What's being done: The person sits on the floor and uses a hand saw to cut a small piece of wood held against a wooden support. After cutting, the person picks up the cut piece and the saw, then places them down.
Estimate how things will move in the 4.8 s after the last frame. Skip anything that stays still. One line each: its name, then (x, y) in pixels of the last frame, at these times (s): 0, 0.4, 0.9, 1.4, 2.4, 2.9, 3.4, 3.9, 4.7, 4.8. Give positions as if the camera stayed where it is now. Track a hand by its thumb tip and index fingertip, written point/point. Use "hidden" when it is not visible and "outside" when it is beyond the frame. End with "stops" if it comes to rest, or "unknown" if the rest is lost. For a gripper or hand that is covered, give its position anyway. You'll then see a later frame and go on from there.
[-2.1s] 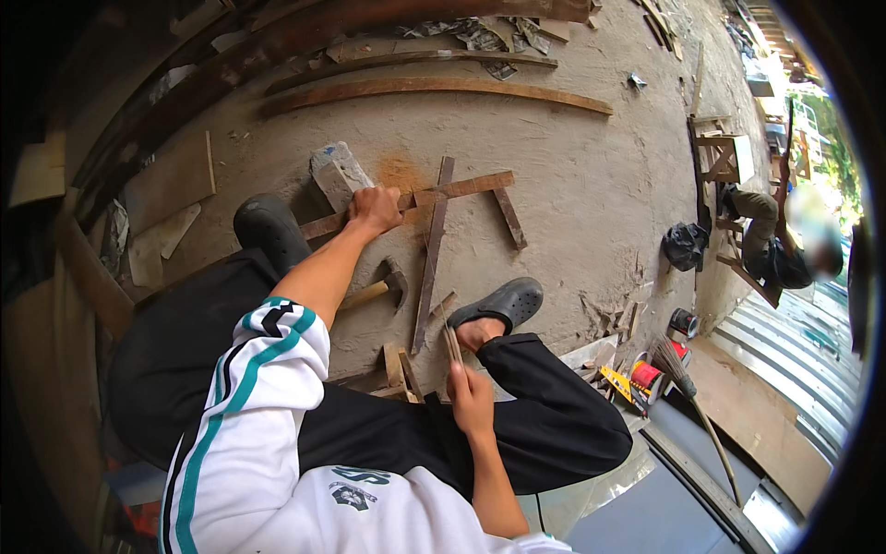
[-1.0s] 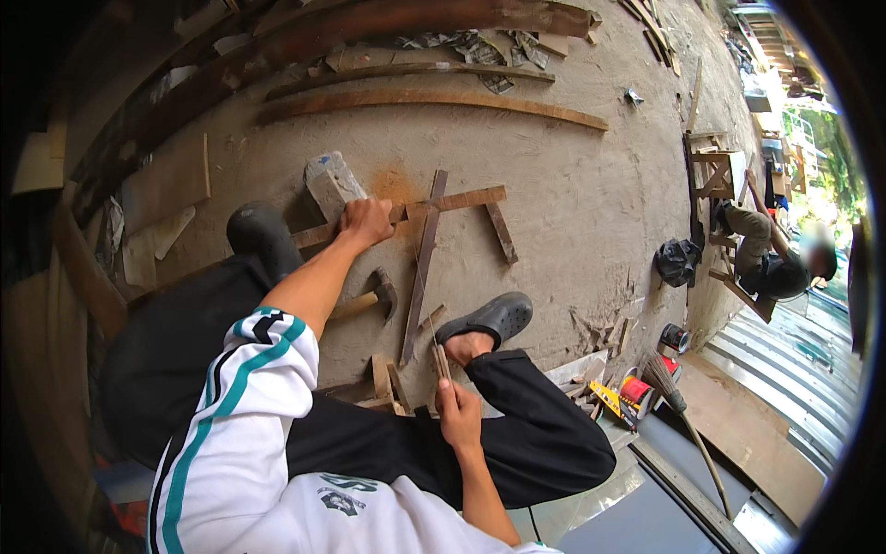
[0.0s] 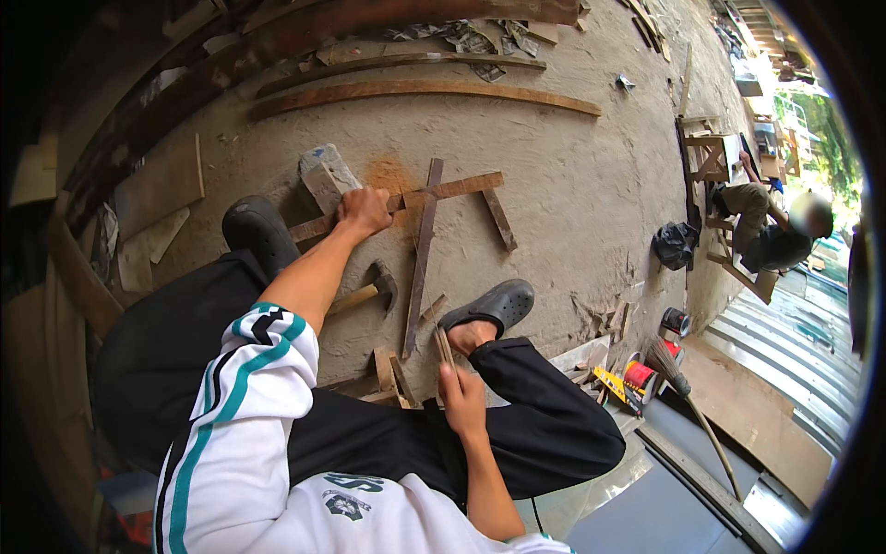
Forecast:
hand saw with wooden handle: (433, 307) (411, 218) (414, 215) (412, 211) (416, 210) (417, 212) (417, 219) (414, 232) (432, 306) (428, 288)
right hand: (440, 351)/(441, 377) (425, 274)/(426, 303) (429, 269)/(430, 300) (425, 266)/(425, 294) (428, 257)/(425, 289) (430, 259)/(429, 291) (432, 271)/(430, 305) (429, 282)/(427, 314) (449, 346)/(446, 376) (444, 331)/(441, 362)

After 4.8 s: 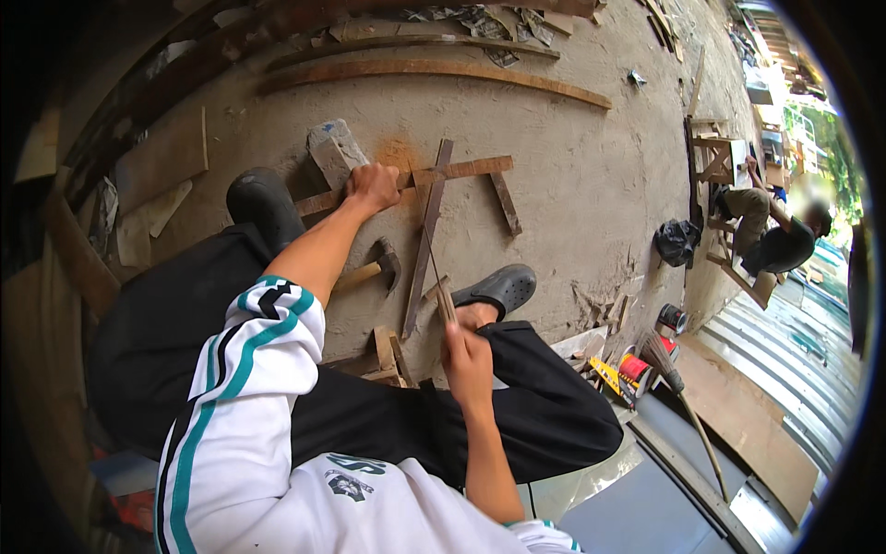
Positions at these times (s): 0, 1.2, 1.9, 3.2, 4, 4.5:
hand saw with wooden handle: (435, 266) (421, 186) (431, 251) (420, 196) (428, 264) (436, 281)
right hand: (449, 309)/(444, 341) (432, 233)/(429, 265) (443, 290)/(439, 322) (431, 253)/(429, 284) (437, 306)/(435, 333) (448, 325)/(445, 356)

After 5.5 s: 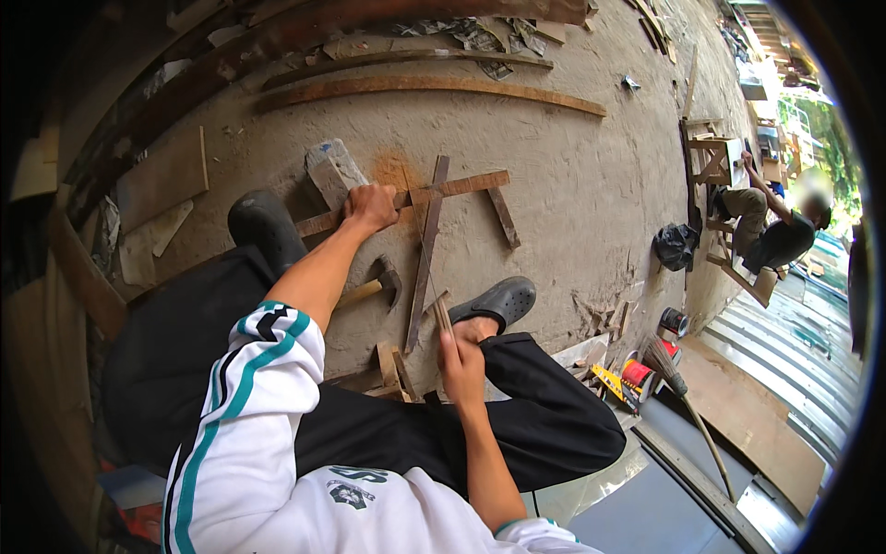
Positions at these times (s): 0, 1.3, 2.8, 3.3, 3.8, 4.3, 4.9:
hand saw with wooden handle: (432, 280) (422, 204) (432, 268) (430, 263) (432, 264) (429, 268) (426, 215)
right hand: (446, 324)/(443, 353) (434, 255)/(433, 284) (448, 311)/(445, 341) (445, 316)/(444, 341) (449, 318)/(446, 344) (445, 316)/(443, 345) (436, 268)/(434, 293)

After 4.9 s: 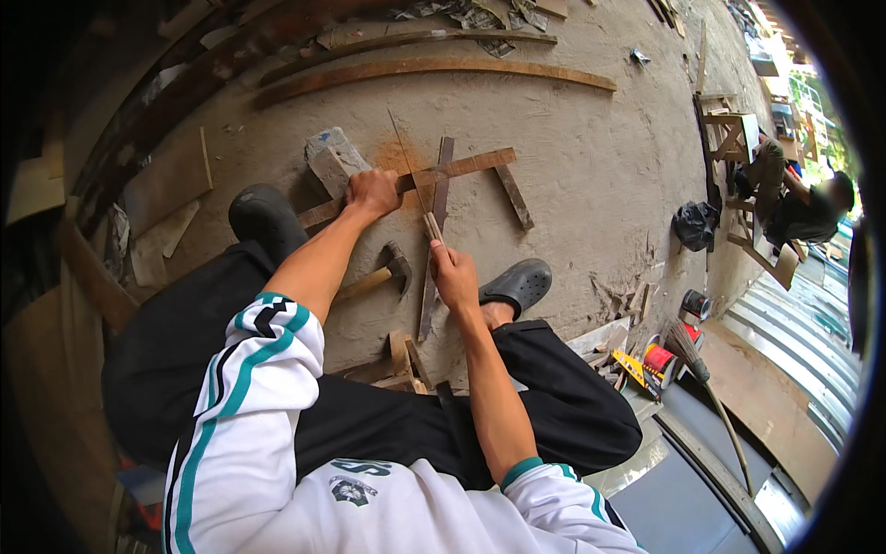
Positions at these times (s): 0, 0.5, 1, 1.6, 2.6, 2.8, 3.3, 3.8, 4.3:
hand saw with wooden handle: (421, 198) (416, 190) (415, 194) (418, 195) (419, 200) (433, 264) (430, 263) (435, 267) (434, 272)
right hand: (435, 252)/(436, 278) (429, 236)/(432, 266) (432, 253)/(433, 280) (433, 233)/(435, 265) (436, 244)/(437, 275) (446, 306)/(443, 330) (441, 302)/(441, 333) (448, 308)/(448, 336) (446, 316)/(447, 342)

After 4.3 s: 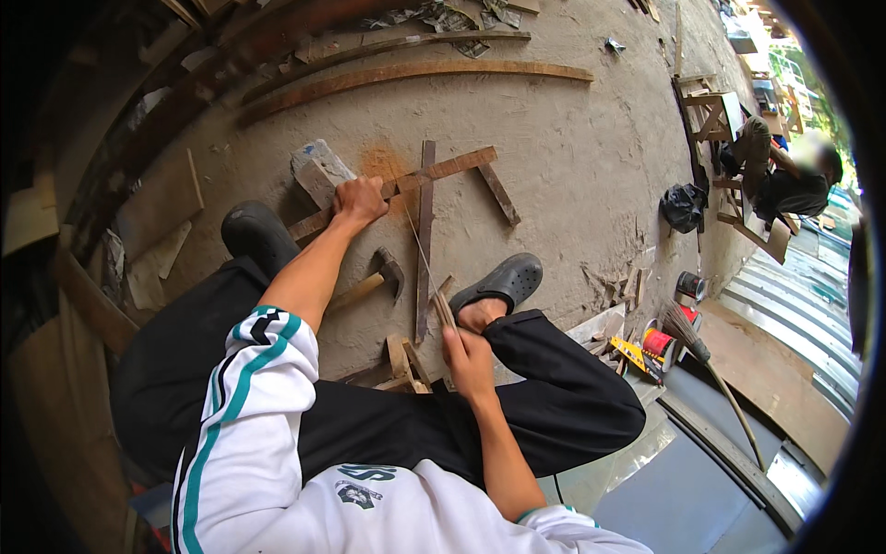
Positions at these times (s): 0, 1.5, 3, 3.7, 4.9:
hand saw with wooden handle: (431, 274) (441, 251) (547, 247) (560, 241) (547, 237)
short brown wood piece: (450, 166) (445, 174) (466, 152) (504, 244) (509, 268)
left hand: (383, 198)/(373, 192) (381, 200)/(374, 192) (447, 150)/(444, 145) (496, 210)/(497, 203) (482, 200)/(477, 181)
right hand: (444, 317)/(446, 343) (455, 291)/(452, 313) (543, 293)/(529, 321) (497, 277)/(525, 271) (508, 289)/(522, 293)

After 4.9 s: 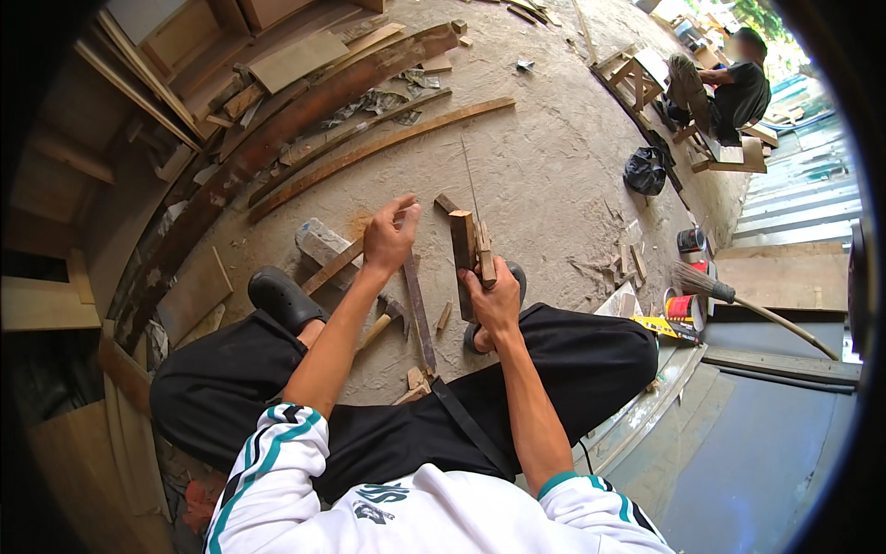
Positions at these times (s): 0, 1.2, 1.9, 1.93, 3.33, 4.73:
hand saw with wooden handle: (479, 219) (463, 247) (482, 238) (476, 229) (420, 228) (396, 215)
short brown wood piece: (464, 256) (449, 269) (470, 267) (466, 267) (370, 262) (352, 206)
left hand: (417, 209)/(414, 200) (438, 254)/(435, 244) (456, 244)/(446, 237) (464, 249)/(453, 240) (347, 194)/(359, 209) (366, 191)/(365, 189)
right hand: (466, 270)/(481, 271) (462, 297)/(477, 286) (471, 279)/(484, 274) (470, 280)/(482, 275) (477, 277)/(490, 284) (454, 290)/(476, 298)

